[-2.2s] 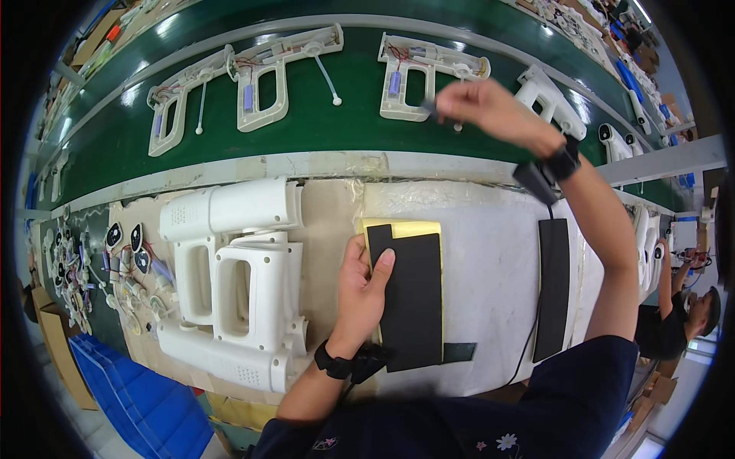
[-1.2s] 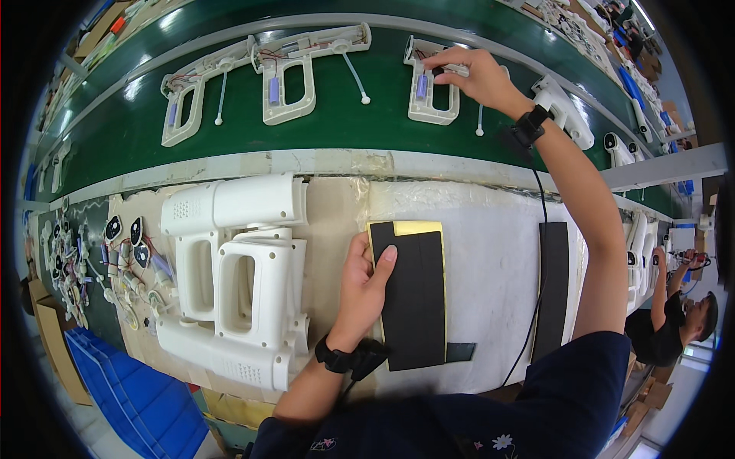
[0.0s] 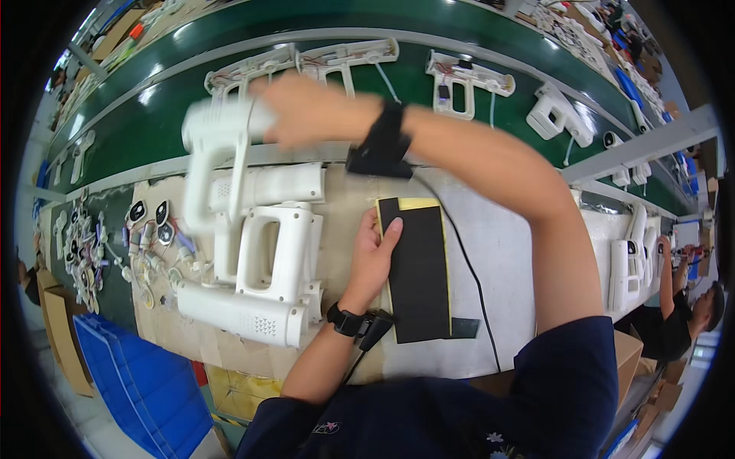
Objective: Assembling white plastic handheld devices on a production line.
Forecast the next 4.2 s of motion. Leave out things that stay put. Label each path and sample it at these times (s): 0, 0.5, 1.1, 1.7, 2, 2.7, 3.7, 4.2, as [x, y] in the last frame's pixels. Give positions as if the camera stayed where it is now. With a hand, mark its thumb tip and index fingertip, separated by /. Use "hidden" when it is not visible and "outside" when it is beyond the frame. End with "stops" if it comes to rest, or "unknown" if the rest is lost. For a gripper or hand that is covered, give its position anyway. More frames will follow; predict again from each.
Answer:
white plastic cover shell: [224, 138] [480, 72] [476, 82] [482, 87] [526, 103] stops
small black foam pad: hidden hidden hidden hidden [396, 206] [384, 40] [394, 60] [394, 60]
small black foam pad: hidden hidden hidden hidden hidden hidden [421, 212] [409, 90]
left hand: [398, 220]/[393, 209] [398, 225]/[393, 212] [393, 229]/[386, 216] [394, 227]/[386, 213] [414, 226]/[400, 205] [409, 228]/[398, 214] [403, 222]/[397, 208] [400, 221]/[391, 208]
right hand: [280, 133]/[269, 92] [509, 78]/[493, 49] [486, 71]/[483, 67] [500, 70]/[504, 68] [464, 95]/[456, 85] [392, 51]/[393, 37] [433, 214]/[423, 206] [435, 89]/[411, 82]

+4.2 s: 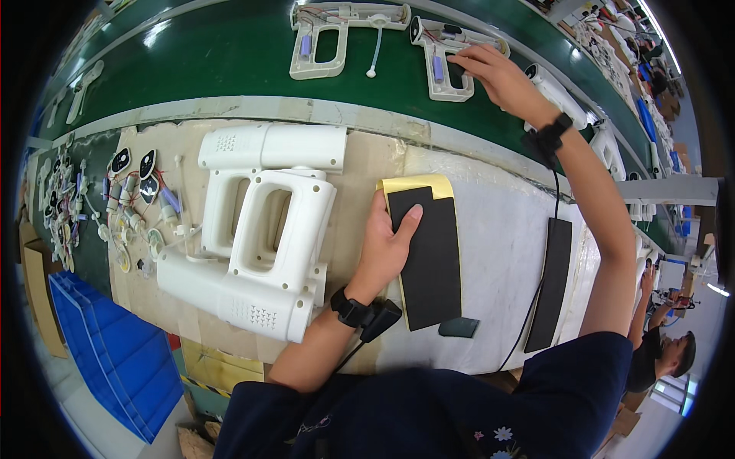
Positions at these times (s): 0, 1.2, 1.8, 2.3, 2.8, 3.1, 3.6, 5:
white plastic cover shell: [266, 153] [249, 148] [485, 29] [488, 63] [496, 65] [497, 70] [499, 78] [527, 113]
white device body with wiring and tube: [339, 28] [339, 28] [339, 28] [339, 28] [339, 28] [339, 28] [339, 28] [424, 36]
small black foam pad: [456, 69] [493, 83] [493, 83] [493, 83] [493, 83] hidden hidden hidden
left hand: [420, 207]/[410, 191] [420, 206]/[407, 187] [419, 206]/[407, 189] [418, 211]/[408, 196] [419, 211]/[408, 195] [419, 212]/[408, 195] [416, 212]/[403, 194] [435, 211]/[428, 195]
right hand: [475, 74]/[452, 61] [281, 170]/[268, 121] [501, 29]/outside [513, 65]/[495, 36] [523, 68]/[504, 39] [521, 73]/[500, 42] [512, 58]/[516, 58] [397, 54]/[407, 42]

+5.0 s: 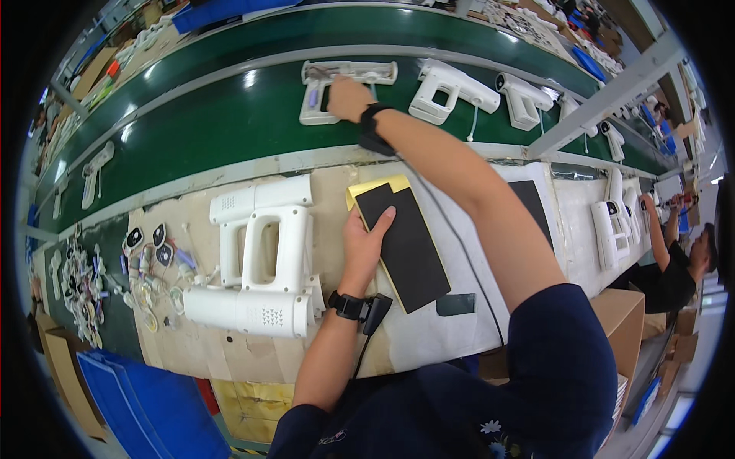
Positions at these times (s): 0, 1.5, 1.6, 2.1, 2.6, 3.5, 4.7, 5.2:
black foam sheet with yellow backing: [404, 243] [422, 251] [423, 251] [422, 252] [424, 251] [413, 249] [410, 264] [413, 264]
white plastic cover shell: [255, 202] [255, 202] [255, 202] [255, 202] [255, 202] [235, 124] [373, 80] [383, 79]
white device body with wiring and tube: [340, 80] [304, 83] [304, 83] [304, 83] [304, 83] [304, 83] [304, 83] [361, 78]
small black foam pad: hidden [332, 59] [332, 60] [333, 65] [331, 97] hidden hidden hidden
right hand: [333, 101]/[338, 88] [336, 71]/[335, 60] [332, 66]/[331, 56] [336, 72]/[335, 59] [338, 109]/[327, 103] [272, 121]/[257, 92] [383, 54]/[387, 55] [387, 59]/[399, 58]

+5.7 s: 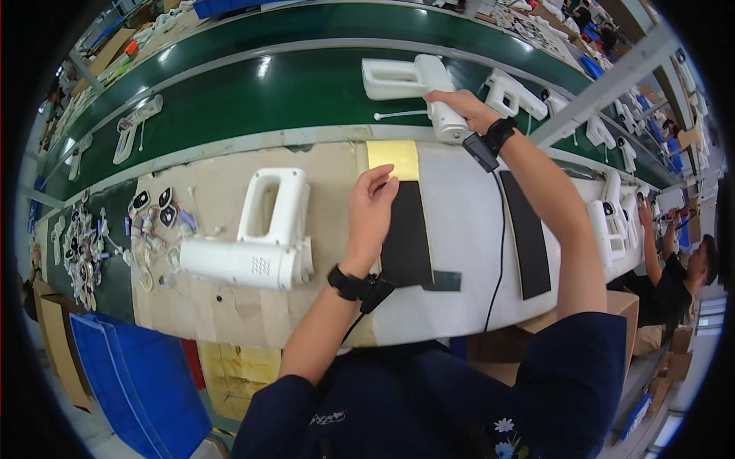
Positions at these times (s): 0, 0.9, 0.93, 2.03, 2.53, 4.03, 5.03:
white plastic cover shell: [513, 94] [513, 94] [513, 94] [513, 94] [513, 94] [544, 102] [328, 153]
white plastic cover shell: [427, 85] [354, 156] [352, 158] [410, 190] [397, 163] [424, 66] [424, 66]
white device body with wiring and tube: [427, 92] [295, 408] [296, 396] [441, 278] [423, 227] [457, 82] [457, 82]
left hand: [397, 182]/[390, 165] [418, 268]/[392, 238] [414, 268]/[390, 239] [406, 241]/[418, 240] [428, 232]/[408, 220] [364, 270]/[363, 262] [353, 181]/[323, 152]
right hand: [427, 96]/[431, 102] [367, 192]/[352, 147] [353, 199]/[350, 149] [403, 133]/[396, 124] [381, 191]/[379, 153] [520, 108]/[552, 112] [386, 235]/[395, 158]

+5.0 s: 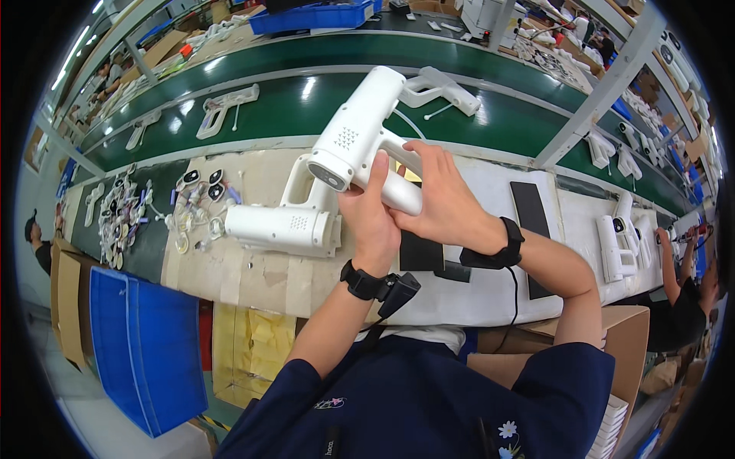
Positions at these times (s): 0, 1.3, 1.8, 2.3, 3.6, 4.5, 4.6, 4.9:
black foam sheet with yellow backing: [420, 247] [420, 247] [420, 247] [420, 247] [431, 238] [430, 217] [430, 219] [418, 236]
white plastic cover shell: [362, 129] [429, 225] [467, 100] [537, 114] [559, 123] stops
left hand: [378, 159]/[358, 143] [384, 191]/[395, 198] [373, 207]/[376, 205] [371, 284]/[380, 274] [425, 221]/[393, 183] [425, 227]/[407, 199] [425, 232]/[412, 210] [409, 234]/[407, 220]
right hand: [402, 210]/[410, 147] [495, 188]/[475, 202] [518, 111]/[509, 116] [557, 131]/[543, 137] [435, 213]/[429, 193] [444, 212]/[436, 204] [443, 211]/[435, 204] [422, 209]/[417, 211]

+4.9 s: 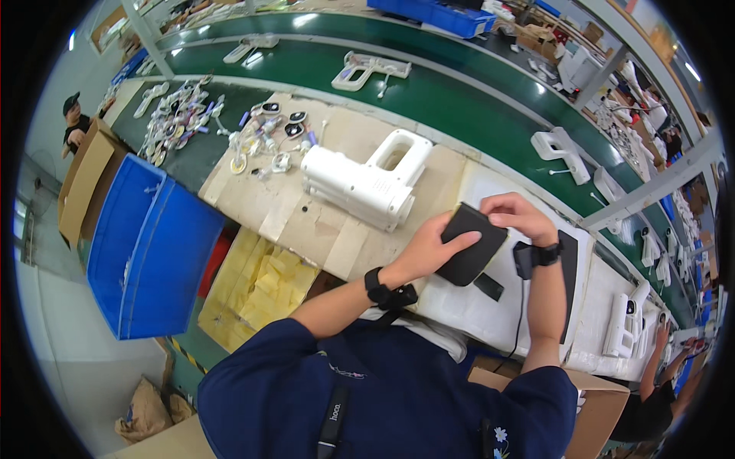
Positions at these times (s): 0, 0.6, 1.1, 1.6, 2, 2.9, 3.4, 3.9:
black foam sheet with yellow backing: [471, 246] [439, 259] [465, 242] [486, 206] [484, 213] [500, 219] [489, 209] [477, 195]
left hand: [475, 238]/[473, 226] [450, 247]/[448, 237] [473, 211]/[472, 212] [502, 180]/[500, 183] [499, 185]/[499, 188] [510, 191]/[511, 185] [509, 187]/[510, 194] [486, 174]/[482, 176]
right hand: [490, 222]/[482, 223] [458, 233]/[447, 238] [477, 202]/[467, 209] [511, 178]/[498, 178] [509, 186]/[499, 186] [525, 188]/[511, 186] [540, 182]/[539, 185] outside

